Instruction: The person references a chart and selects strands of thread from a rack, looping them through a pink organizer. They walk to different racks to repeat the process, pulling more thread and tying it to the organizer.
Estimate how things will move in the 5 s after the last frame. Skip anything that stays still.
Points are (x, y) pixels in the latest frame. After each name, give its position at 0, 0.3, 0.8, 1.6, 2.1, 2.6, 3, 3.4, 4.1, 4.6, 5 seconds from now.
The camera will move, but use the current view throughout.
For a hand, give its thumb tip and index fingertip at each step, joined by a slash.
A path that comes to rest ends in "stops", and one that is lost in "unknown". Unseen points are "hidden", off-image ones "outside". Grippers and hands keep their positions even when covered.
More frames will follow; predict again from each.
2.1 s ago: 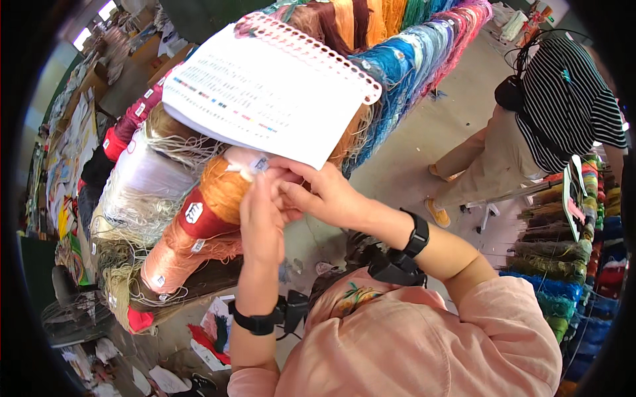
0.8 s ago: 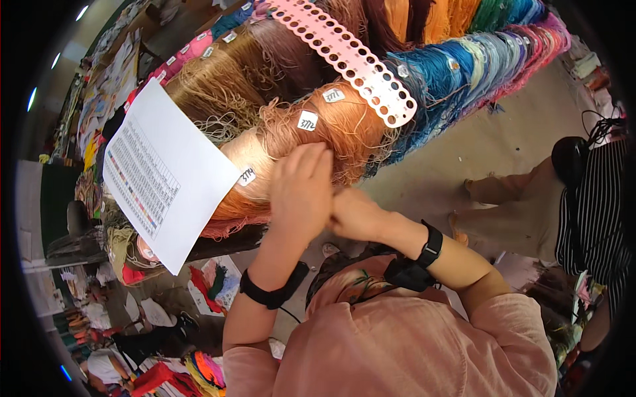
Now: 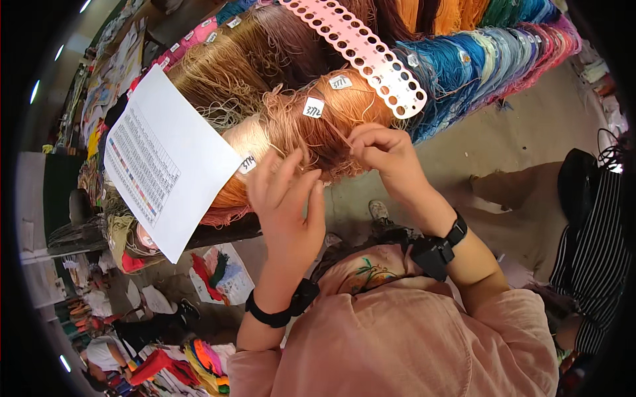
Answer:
tan-peach thread strands: (340, 136) (342, 159) (303, 166) (315, 186) (291, 182) (290, 191) (303, 188) (325, 184) (317, 340) (238, 366) (147, 369)
left hand: (312, 187)/(313, 172) (337, 163)/(352, 161) (296, 185)/(310, 185) (309, 213)/(325, 216) (282, 202)/(296, 208) (286, 220)/(299, 221) (298, 216)/(322, 225) (319, 198)/(336, 205) (298, 373)/(301, 372) (216, 346)/(229, 345) (159, 356)/(169, 350)
right hand: (357, 148)/(353, 150) (364, 169)/(357, 173) (347, 173)/(341, 173) (361, 177)/(355, 178) (348, 185)/(345, 185) (348, 143)/(344, 143) (355, 163)/(355, 167) (361, 241)/(351, 235) (357, 214)/(351, 209) (226, 352)/(213, 343) (124, 389)/(132, 382)

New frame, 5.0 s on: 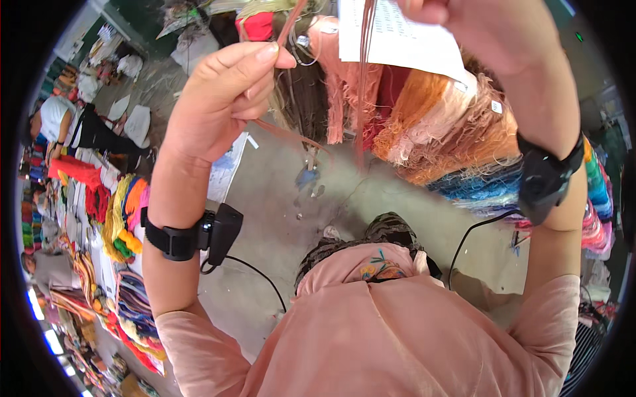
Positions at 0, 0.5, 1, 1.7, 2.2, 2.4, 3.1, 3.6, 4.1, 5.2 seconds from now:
pink thread organizer: (532, 109) (532, 109) (532, 109) (510, 107) (516, 111) (514, 110) (509, 105) (509, 107) (523, 106) (523, 106)
tan-peach thread strands: (296, 15) (435, 35) (521, 91) (531, 88) (536, 94) (535, 92) (530, 96) (454, 32) (451, 62) (451, 62)
left hand: (271, 53)/(294, 66) (443, 55)/(449, 73) (516, 94)/(512, 96) (507, 57)/(508, 62) (512, 61)/(513, 66) (509, 57)/(510, 62) (515, 56)/(517, 59) outside (265, 149)/(270, 145) (351, 228)/(348, 220)

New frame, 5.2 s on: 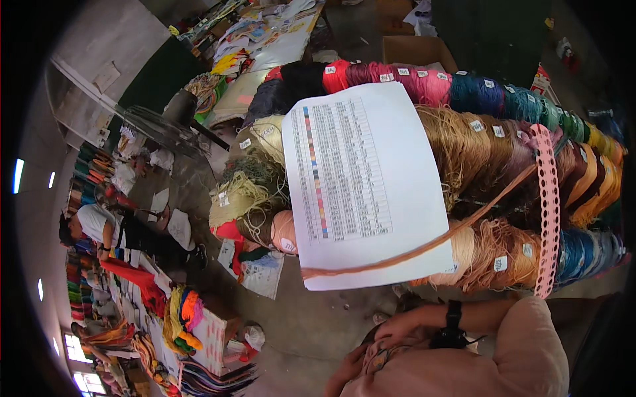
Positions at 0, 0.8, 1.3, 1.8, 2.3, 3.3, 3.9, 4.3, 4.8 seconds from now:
left hand: (371, 355)/(371, 344) (331, 364)/(339, 363) outside outside outside outside unknown
right hand: (381, 347)/(378, 343) (371, 323)/(373, 320) (287, 352)/(287, 350) (225, 381)/(226, 380) outside outside outside unknown

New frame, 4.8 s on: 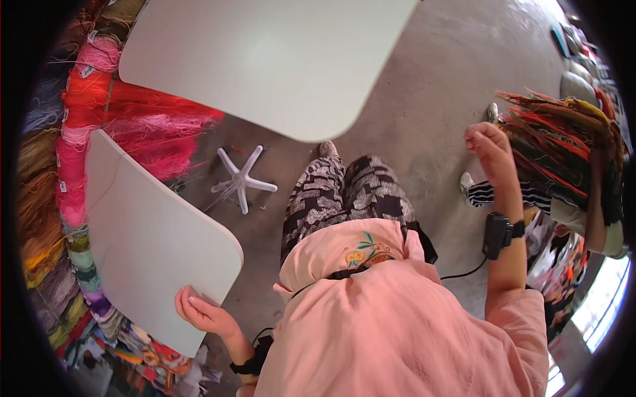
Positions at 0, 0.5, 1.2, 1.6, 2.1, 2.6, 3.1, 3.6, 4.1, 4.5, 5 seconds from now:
reddish-brown thread strands: hidden hidden hidden hidden hidden hidden outside hidden outside hidden (165, 99)
left hand: (189, 300)/(183, 289) (200, 307)/(190, 302) unknown
right hand: (477, 134)/(471, 135) outside unknown

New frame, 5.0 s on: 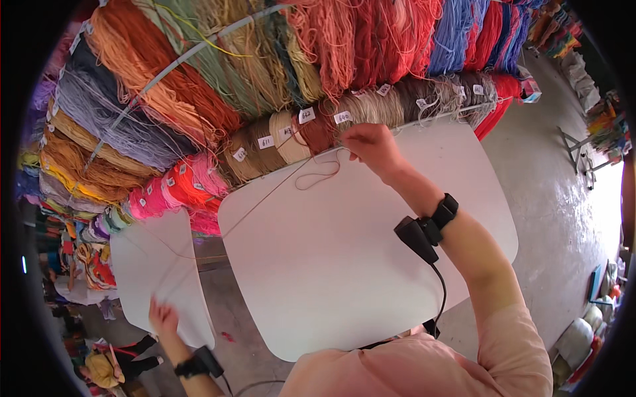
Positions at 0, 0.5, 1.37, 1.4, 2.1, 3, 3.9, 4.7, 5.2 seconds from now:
reddish-brown thread strands: (253, 208) (269, 288) (272, 233) (239, 268) (223, 288) (317, 162) outside outside outside
left hand: (162, 294)/(162, 289) (233, 201)/(248, 194) (223, 255)/(232, 251) (205, 269)/(212, 262) (188, 274)/(192, 280) (302, 153)/(309, 156) outside outside outside
right hand: (352, 143)/(348, 141) (350, 141)/(348, 141) (332, 190)/(327, 187) (341, 182)/(336, 179) (345, 131)/(345, 134) (352, 149)/(347, 150) outside outside outside

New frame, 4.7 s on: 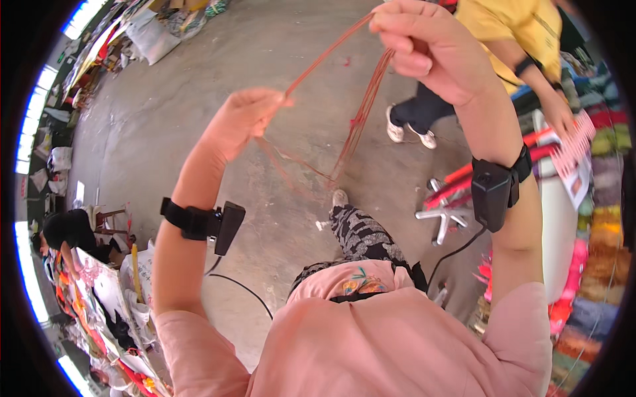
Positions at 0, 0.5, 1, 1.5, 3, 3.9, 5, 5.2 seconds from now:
pink thread organizer: hidden hidden hidden hidden (616, 167) (616, 167) (610, 184) (610, 187)
reddish-brown thread strands: (333, 48) outside outside outside (550, 53) (580, 108) (616, 189) (616, 189)
left hand: (279, 96)/(288, 107) (244, 71)/(247, 77) (295, 24)/(295, 29) (367, 9)/(365, 12) (549, 57)/(549, 59) (576, 107)/(574, 107) (614, 183)/(613, 182) (613, 185)/(612, 184)
right hand: (387, 17)/(380, 25) outside outside outside (557, 51)/(555, 51) (586, 114)/(586, 113) (618, 195)/(618, 196) (619, 191)/(618, 191)

